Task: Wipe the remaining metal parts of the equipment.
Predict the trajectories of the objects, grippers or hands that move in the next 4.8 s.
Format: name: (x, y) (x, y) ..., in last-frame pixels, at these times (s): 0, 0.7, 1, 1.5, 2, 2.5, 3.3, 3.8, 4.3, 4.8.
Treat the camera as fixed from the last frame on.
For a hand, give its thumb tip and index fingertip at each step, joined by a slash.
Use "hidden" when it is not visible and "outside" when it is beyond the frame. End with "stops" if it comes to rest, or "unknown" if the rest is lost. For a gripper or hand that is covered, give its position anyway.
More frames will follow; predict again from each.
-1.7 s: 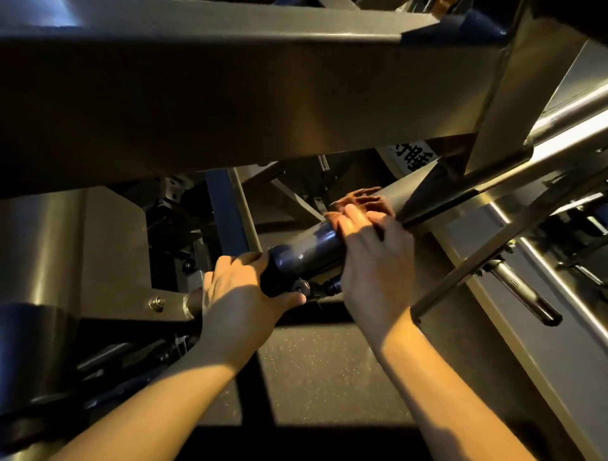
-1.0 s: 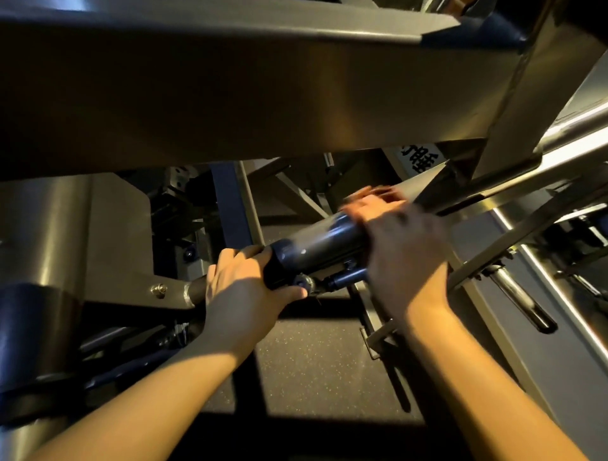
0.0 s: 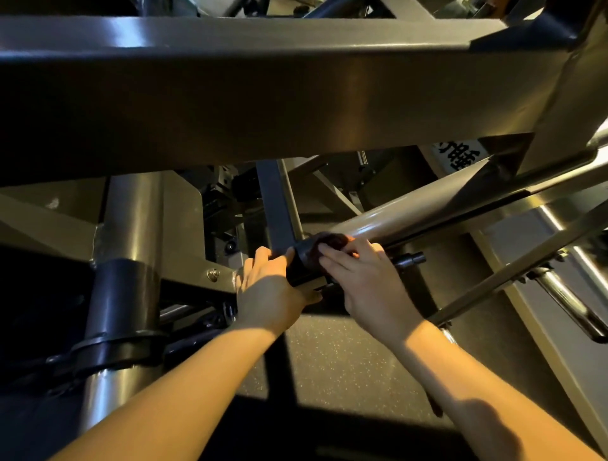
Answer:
dark red cloth: (331, 245) (322, 237) (348, 219) (293, 254) (220, 300) (283, 371) (367, 338) (336, 308) (332, 301) (335, 318)
left hand: (319, 288)/(299, 254) (275, 279)/(264, 239) (221, 326)/(221, 263) (194, 314)/(169, 283) (176, 312)/(160, 302) (251, 340)/(247, 297) (322, 313)/(300, 284) (309, 304)/(303, 291) (304, 302)/(301, 288) (292, 294)/(296, 281)
right hand: (344, 287)/(322, 259) (317, 283)/(310, 251) (338, 265)/(339, 230) (283, 283)/(282, 257) (220, 291)/(215, 278) (299, 349)/(289, 329) (372, 323)/(377, 314) (336, 313)/(342, 295) (317, 318)/(326, 310) (344, 310)/(346, 302)

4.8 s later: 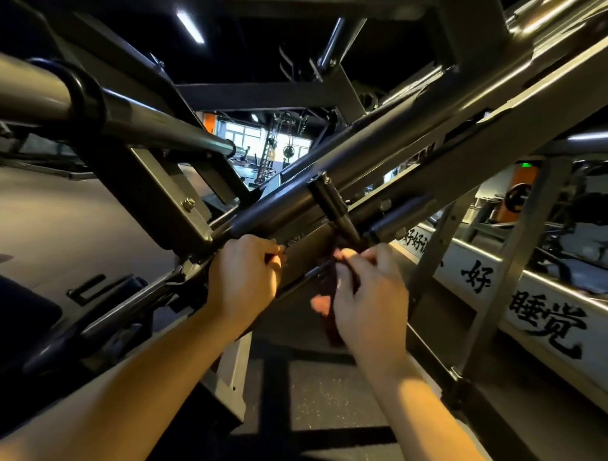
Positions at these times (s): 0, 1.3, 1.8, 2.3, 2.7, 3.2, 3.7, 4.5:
dark red cloth: (330, 290) (308, 277) (274, 286) (250, 298) (261, 304) (269, 295) (247, 300) (221, 321)
left hand: (273, 259)/(279, 245) (251, 271)/(255, 268) (247, 278)/(258, 274) (242, 278)/(256, 272) (237, 285)/(249, 280) (230, 288)/(241, 284) (204, 302)/(213, 279) (192, 302)/(183, 277)
right hand: (338, 268)/(341, 260) (322, 253)/(338, 240) (281, 275)/(287, 265) (250, 306)/(250, 292) (271, 283)/(273, 277) (283, 278)/(287, 270) (251, 300)/(250, 294) (228, 310)/(229, 302)

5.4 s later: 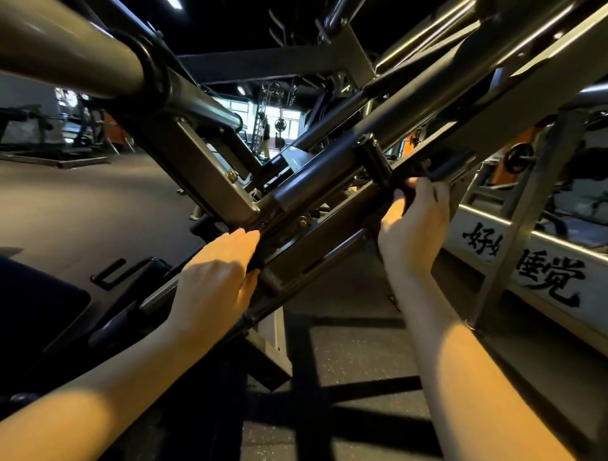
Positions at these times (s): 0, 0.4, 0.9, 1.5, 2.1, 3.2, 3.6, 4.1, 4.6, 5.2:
dark red cloth: (404, 190) (437, 166) (328, 248) (246, 306) (240, 323) (254, 316) (233, 327) (236, 324) (232, 337) (213, 343)
left hand: (253, 277)/(240, 260) (253, 284)/(238, 272) (239, 289)/(226, 271) (206, 309)/(208, 280) (224, 320)/(232, 311) (216, 336)/(219, 327) (218, 336)/(219, 331) (215, 336)/(215, 330) (214, 334)/(216, 328) (189, 350)/(193, 334)
right hand: (399, 194)/(410, 180) (448, 159)/(452, 146) (327, 240)/(335, 227) (240, 313)/(242, 301) (244, 307)/(244, 302) (266, 303)/(267, 287) (248, 306)/(248, 292) (252, 295)/(252, 285) (242, 314)/(239, 302) (202, 365)/(198, 347)

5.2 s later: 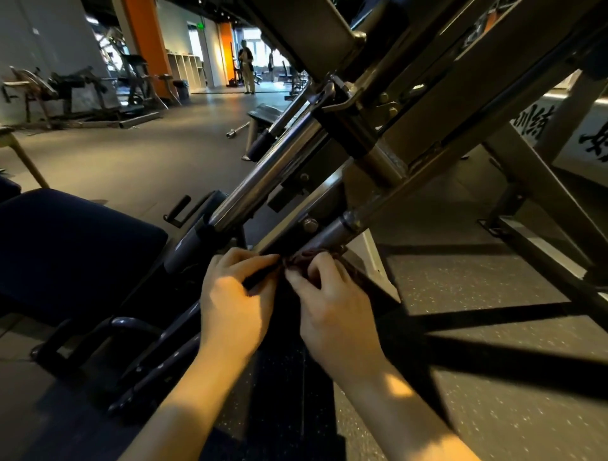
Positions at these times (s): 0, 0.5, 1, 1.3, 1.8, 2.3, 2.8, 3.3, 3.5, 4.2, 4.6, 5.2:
dark red cloth: (306, 261) (345, 282) (278, 278) (291, 264) (254, 314) (286, 296) (349, 306) (352, 306) (364, 334) (336, 313) (345, 315) (365, 318)
left hand: (276, 271)/(277, 253) (281, 269)/(286, 259) (264, 278)/(275, 260) (264, 272)/(272, 249) (237, 281)/(252, 267) (251, 277)/(262, 264) (292, 278)/(278, 260) stops
right hand: (296, 287)/(287, 267) (362, 256)/(363, 240) (278, 293)/(277, 268) (295, 279)/(296, 255) (253, 319)/(251, 293) (289, 303)/(288, 283) (341, 297)/(349, 284) (347, 294)/(351, 285) (383, 321)/(389, 312) (350, 294)/(354, 285) (359, 293)/(364, 284) (373, 303)/(379, 291)

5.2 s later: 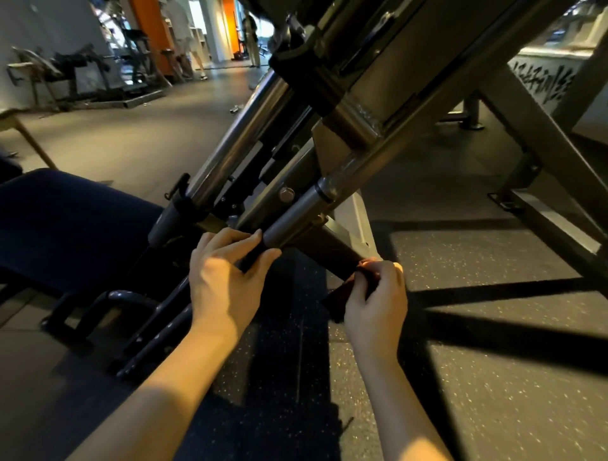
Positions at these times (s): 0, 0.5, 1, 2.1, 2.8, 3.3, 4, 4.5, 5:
dark red cloth: (350, 290) (288, 269) hidden (260, 253) (255, 243) (260, 244) (201, 289) (192, 294) (184, 305)
left hand: (273, 250)/(260, 230) (215, 290)/(215, 259) (214, 292)/(215, 270) (206, 295)/(216, 283) (202, 294)/(216, 282) (184, 313)/(190, 296) (171, 325)/(178, 306) stops
right hand: (358, 275)/(364, 263) (292, 248)/(282, 227) (245, 245)/(254, 225) (265, 281)/(257, 242) (248, 278)/(251, 247) (249, 282)/(247, 253) (194, 313)/(192, 295) (189, 318)/(179, 298) (184, 328)/(179, 309)

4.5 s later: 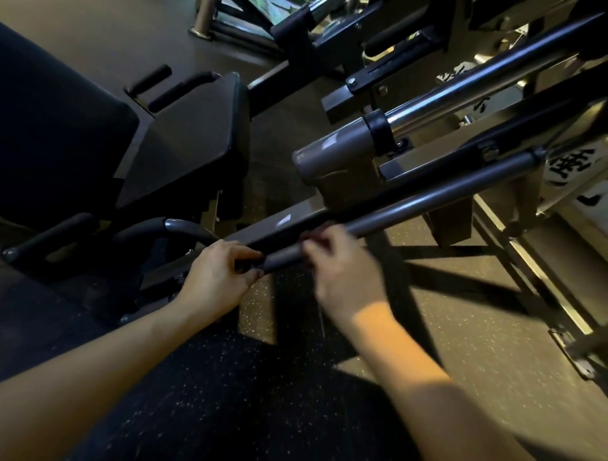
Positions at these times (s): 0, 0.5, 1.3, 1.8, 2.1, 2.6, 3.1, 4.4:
dark red cloth: (318, 236) (292, 247) (330, 244) (314, 252) (229, 277) (209, 284) (225, 288) (263, 268)
left hand: (260, 265)/(262, 247) (256, 266)/(257, 248) (240, 279)/(236, 256) (226, 281)/(225, 261) (218, 281)/(216, 269) (202, 286)/(201, 276) (207, 289)/(201, 274) (264, 265)/(251, 243)
right hand: (313, 262)/(302, 239) (294, 271)/(288, 251) (325, 246)/(331, 228) (314, 277)/(313, 243) (229, 309)/(224, 272) (210, 306)/(206, 274) (230, 302)/(226, 265) (307, 265)/(308, 251)

